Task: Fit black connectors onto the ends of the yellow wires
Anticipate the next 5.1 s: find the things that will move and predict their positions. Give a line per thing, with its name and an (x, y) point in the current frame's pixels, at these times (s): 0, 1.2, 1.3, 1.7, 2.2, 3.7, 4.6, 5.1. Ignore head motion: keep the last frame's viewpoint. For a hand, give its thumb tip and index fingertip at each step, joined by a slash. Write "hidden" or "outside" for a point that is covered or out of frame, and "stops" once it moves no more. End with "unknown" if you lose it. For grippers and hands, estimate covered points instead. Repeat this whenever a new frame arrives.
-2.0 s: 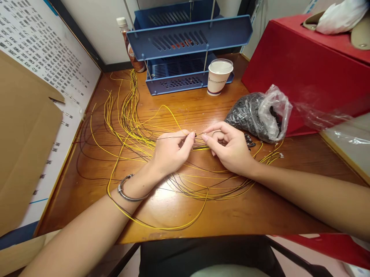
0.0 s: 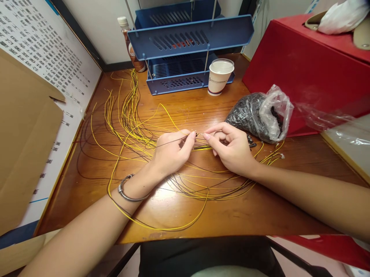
left hand: (196, 134)/(194, 149) (198, 137)/(197, 148) (197, 137)/(197, 148) (198, 140)/(198, 146) (197, 137)/(200, 138) (199, 138)/(201, 137) (198, 137)/(200, 144) (198, 137)/(196, 150)

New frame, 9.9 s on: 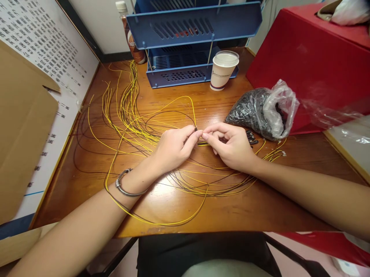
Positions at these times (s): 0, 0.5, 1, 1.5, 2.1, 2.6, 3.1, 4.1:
left hand: (201, 134)/(193, 146) (201, 133)/(191, 146) (202, 135)/(190, 147) (201, 136)/(192, 149) (202, 136)/(189, 149) (201, 136)/(189, 149) (201, 136)/(190, 149) (204, 133)/(207, 133)
right hand: (201, 135)/(202, 138) (200, 137)/(203, 139) (201, 138)/(203, 146) (201, 139)/(203, 146) (200, 139)/(202, 146) (200, 140)/(202, 147) (200, 141)/(204, 149) (200, 137)/(201, 142)

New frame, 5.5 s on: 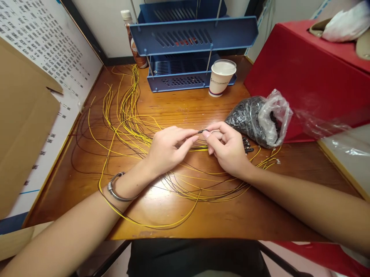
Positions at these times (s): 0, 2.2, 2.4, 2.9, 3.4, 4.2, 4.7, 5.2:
yellow and black wire pair: (197, 133) (183, 102) (183, 120) (186, 137) hidden hidden hidden hidden
small black connector: (201, 132) (252, 129) (246, 129) (237, 137) hidden hidden hidden hidden
yellow and black wire pair: hidden hidden hidden hidden (234, 168) (223, 164) (222, 153) (225, 149)
left hand: (197, 138)/(198, 136) (131, 63)/(106, 64) (134, 65)/(113, 61) (222, 162)/(214, 160) (213, 168)/(211, 171) (226, 171)/(216, 171) (223, 154)/(217, 171) (224, 151)/(212, 149)
right hand: (203, 132)/(207, 134) (254, 130)/(256, 132) (247, 131)/(252, 137) (247, 134)/(244, 136) (257, 158)/(251, 160) (230, 161)/(226, 162) (224, 154)/(217, 144) (234, 157)/(225, 146)

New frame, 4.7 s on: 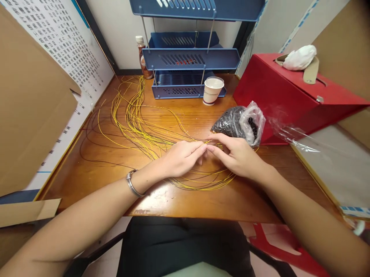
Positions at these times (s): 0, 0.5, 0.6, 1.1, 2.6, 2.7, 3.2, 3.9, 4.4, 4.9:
yellow and black wire pair: (207, 148) (209, 143) (211, 142) (208, 148) (211, 146) (210, 144) (210, 149) (212, 140) (215, 138) (214, 142)
left hand: (207, 147)/(203, 162) (208, 144)/(199, 144) (207, 142)/(202, 139) (207, 143)/(211, 144) (213, 154)/(210, 162) (212, 154)/(209, 165) (210, 157)/(207, 162) (208, 148)/(202, 161) stops
right hand: (209, 148)/(204, 141) (214, 148)/(209, 141) (217, 144)/(214, 145) (205, 160)/(206, 162) (208, 139)/(209, 146) (210, 138)/(210, 142) (206, 147)/(209, 149) (215, 131)/(214, 137) (221, 126)/(222, 131) (215, 130)/(219, 137)

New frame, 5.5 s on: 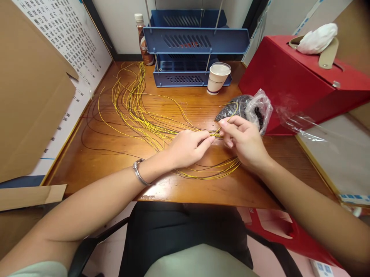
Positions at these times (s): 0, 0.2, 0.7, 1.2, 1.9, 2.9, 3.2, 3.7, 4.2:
right hand: (219, 121)/(221, 126) (212, 128)/(216, 136) (211, 129)/(216, 138) (210, 132)/(214, 137) (219, 120)/(224, 133) (212, 127)/(218, 137) (230, 113)/(233, 126) (225, 118)/(226, 129) (215, 126)/(219, 136)

